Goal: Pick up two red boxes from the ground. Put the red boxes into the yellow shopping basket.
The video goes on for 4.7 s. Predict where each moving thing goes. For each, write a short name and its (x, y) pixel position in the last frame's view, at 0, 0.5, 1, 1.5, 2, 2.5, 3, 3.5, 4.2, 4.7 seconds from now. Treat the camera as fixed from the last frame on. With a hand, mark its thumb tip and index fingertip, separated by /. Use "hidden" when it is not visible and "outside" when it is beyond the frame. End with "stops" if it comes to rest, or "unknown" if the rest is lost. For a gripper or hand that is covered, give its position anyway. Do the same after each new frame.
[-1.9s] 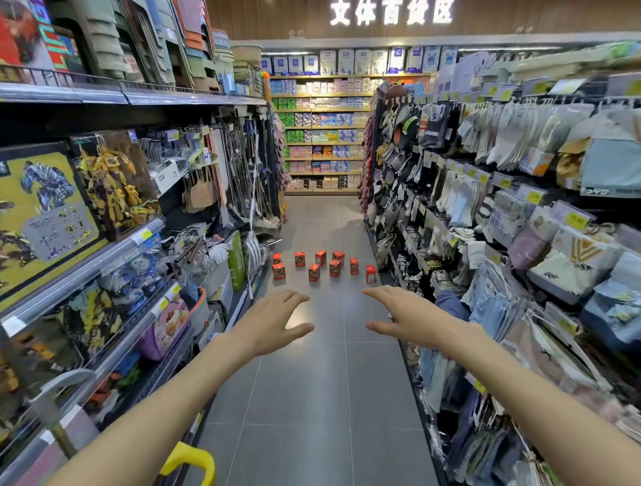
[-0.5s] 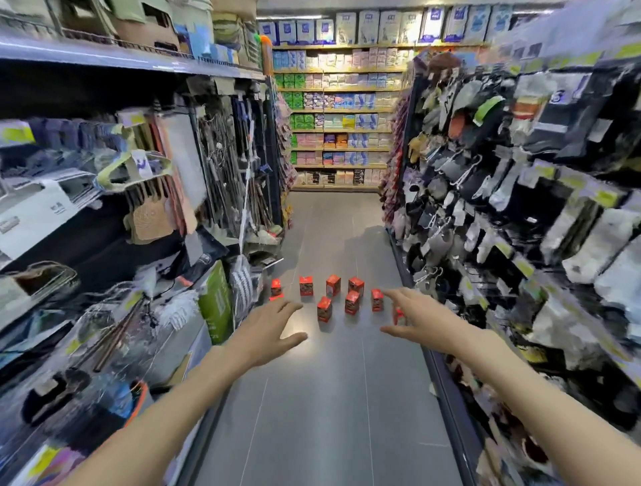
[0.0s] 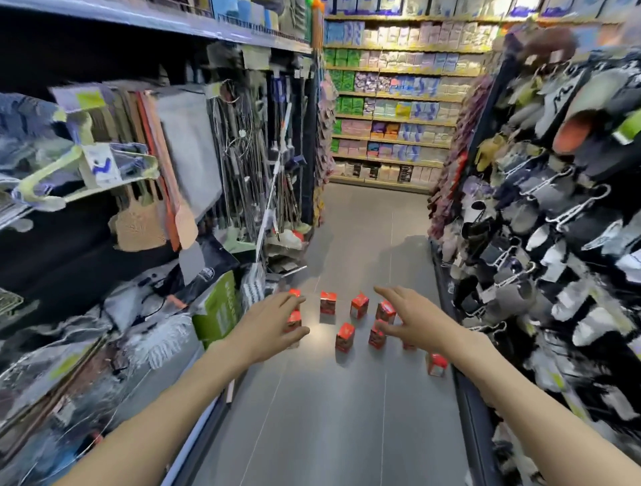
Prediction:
red box: (294, 320) (294, 320) (294, 320) (294, 320) (296, 319) (309, 308) (309, 307) (315, 238) (290, 180) (262, 214)
red box: (345, 337) (345, 337) (345, 337) (345, 337) (345, 337) (345, 337) (347, 336) (352, 247) (312, 175) (244, 203)
left hand: (309, 328)/(303, 297) (312, 248)/(309, 235) (316, 238)/(315, 229) (304, 290)/(298, 282) (290, 324)/(293, 314) (306, 314)/(307, 303) (307, 313)/(306, 302) (315, 241)/(313, 233) (297, 180)/(282, 176) (270, 207)/(234, 217)
right hand: (375, 324)/(376, 286) (357, 240)/(360, 222) (349, 223)/(356, 217) (333, 270)/(339, 265) (330, 303)/(337, 298) (337, 316)/(354, 324) (337, 322)/(349, 325) (344, 238)/(353, 235) (317, 168)/(315, 162) (266, 187)/(246, 182)

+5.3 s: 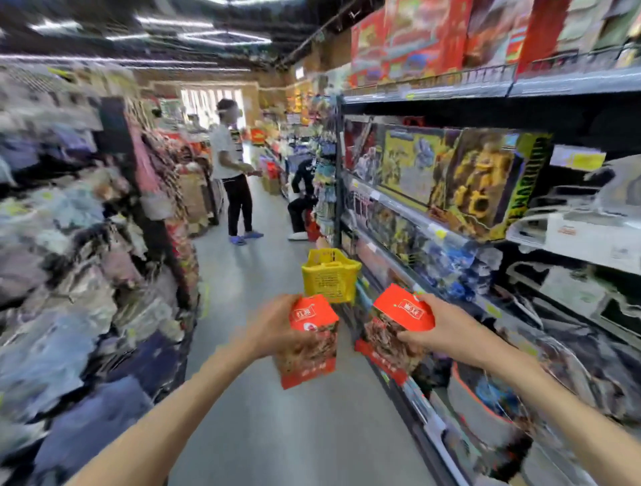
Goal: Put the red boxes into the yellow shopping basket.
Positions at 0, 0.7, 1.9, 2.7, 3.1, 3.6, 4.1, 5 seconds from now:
red box: (309, 341) (248, 233) (256, 173) (310, 188) (325, 213) (332, 251) (331, 260) (332, 259)
red box: (395, 333) (296, 226) (277, 170) (318, 184) (329, 211) (330, 246) (330, 259) (334, 266)
left hand: (324, 339)/(306, 302) (257, 224)/(241, 213) (258, 171)/(257, 165) (308, 187)/(321, 186) (320, 213)/(333, 216) (323, 252)/(335, 250) (325, 261)/(337, 257) (325, 261)/(338, 256)
right hand: (397, 336)/(408, 298) (294, 219)/(299, 204) (274, 166)/(280, 163) (314, 182)/(326, 181) (324, 209)/(338, 212) (323, 244)/(336, 247) (324, 259)/(336, 259) (329, 269)/(342, 266)

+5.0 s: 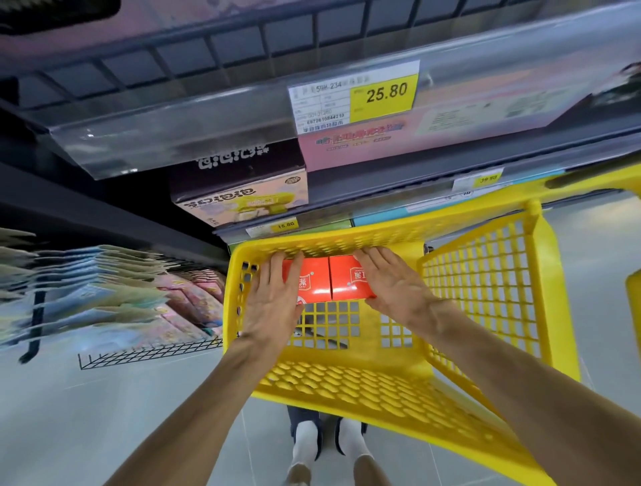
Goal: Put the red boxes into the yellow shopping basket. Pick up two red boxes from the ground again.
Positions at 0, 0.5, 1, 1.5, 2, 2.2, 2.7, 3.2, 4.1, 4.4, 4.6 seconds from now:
red box: (309, 280) (323, 298) (323, 298) hidden hidden hidden hidden hidden hidden hidden hidden
red box: (353, 277) (366, 287) stops
left hand: (300, 309)/(295, 253) (352, 317)/(352, 248) unknown
right hand: (365, 298)/(357, 244) (436, 306)/(446, 246) unknown

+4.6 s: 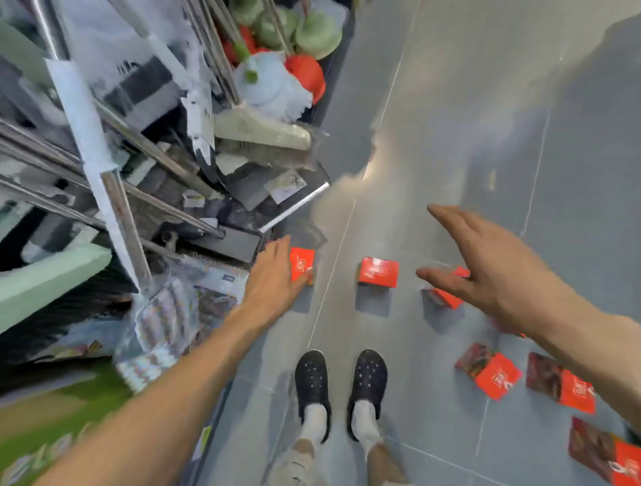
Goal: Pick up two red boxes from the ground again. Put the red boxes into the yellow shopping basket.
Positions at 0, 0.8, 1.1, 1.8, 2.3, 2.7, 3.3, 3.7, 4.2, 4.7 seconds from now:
red box: (301, 266) (309, 265) (317, 284) (296, 307) (212, 249) outside hidden hidden hidden hidden
red box: (378, 274) (378, 274) (378, 274) (379, 265) (375, 126) hidden hidden hidden hidden hidden
left hand: (311, 273)/(288, 240) (320, 277)/(300, 260) (321, 304)/(304, 270) (300, 324)/(285, 287) (201, 285)/(171, 203) unknown
right hand: (421, 269)/(435, 207) (378, 297)/(385, 262) (374, 290)/(384, 253) (382, 281)/(390, 256) (375, 160)/(390, 57) unknown

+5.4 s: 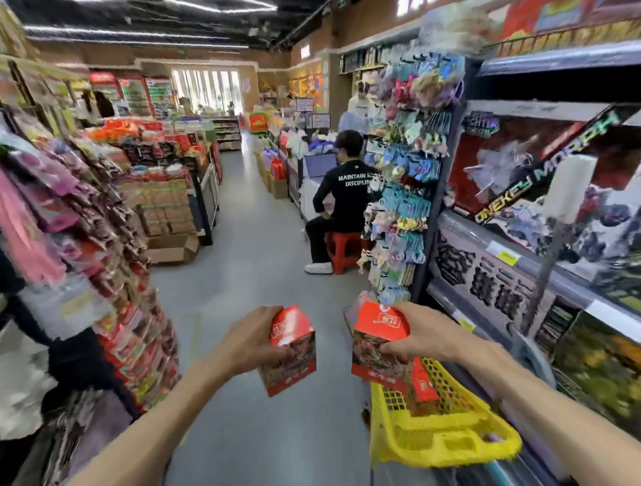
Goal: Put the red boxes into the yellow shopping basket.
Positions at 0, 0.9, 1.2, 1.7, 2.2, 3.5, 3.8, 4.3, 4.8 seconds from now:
red box: (288, 350) (399, 254) (419, 275) (407, 316) (399, 339) (393, 366) (391, 368) (391, 368) hidden
red box: (382, 345) (438, 272) (460, 307) (435, 372) (438, 412) (431, 419) stops
left hand: (292, 353)/(286, 310) (396, 253)/(410, 240) (413, 273)/(436, 263) (400, 312)/(420, 309) (391, 340)/(411, 332) (380, 359)/(402, 359) (379, 361)/(402, 361) (406, 347)/(423, 344) (437, 317)/(470, 314)
right hand: (380, 350)/(386, 312) (428, 260)/(447, 252) (442, 284)/(475, 285) (422, 347)/(452, 359) (425, 401)/(447, 398) (414, 403)/(438, 399) (414, 407)/(439, 402) (419, 379)/(445, 383) (450, 332)/(496, 351)

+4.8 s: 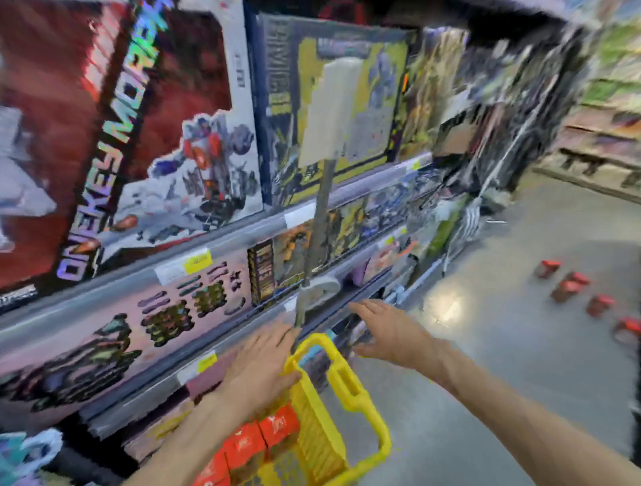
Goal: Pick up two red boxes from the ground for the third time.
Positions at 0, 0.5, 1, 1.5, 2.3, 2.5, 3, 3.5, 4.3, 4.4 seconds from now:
left hand: (306, 373)/(301, 325) (509, 309)/(508, 268) (624, 233)/(620, 208) (618, 192)/(620, 175) (635, 162)/(635, 153) (626, 168)/(624, 162) (599, 204)/(595, 201) (563, 256)/(557, 248) (554, 257)/(552, 251) (548, 258)/(547, 252)
right hand: (351, 349)/(353, 305) (593, 302)/(608, 262) outside outside outside outside (636, 201)/outside (594, 250)/(600, 248) (583, 263)/(592, 263) (577, 268)/(589, 269)

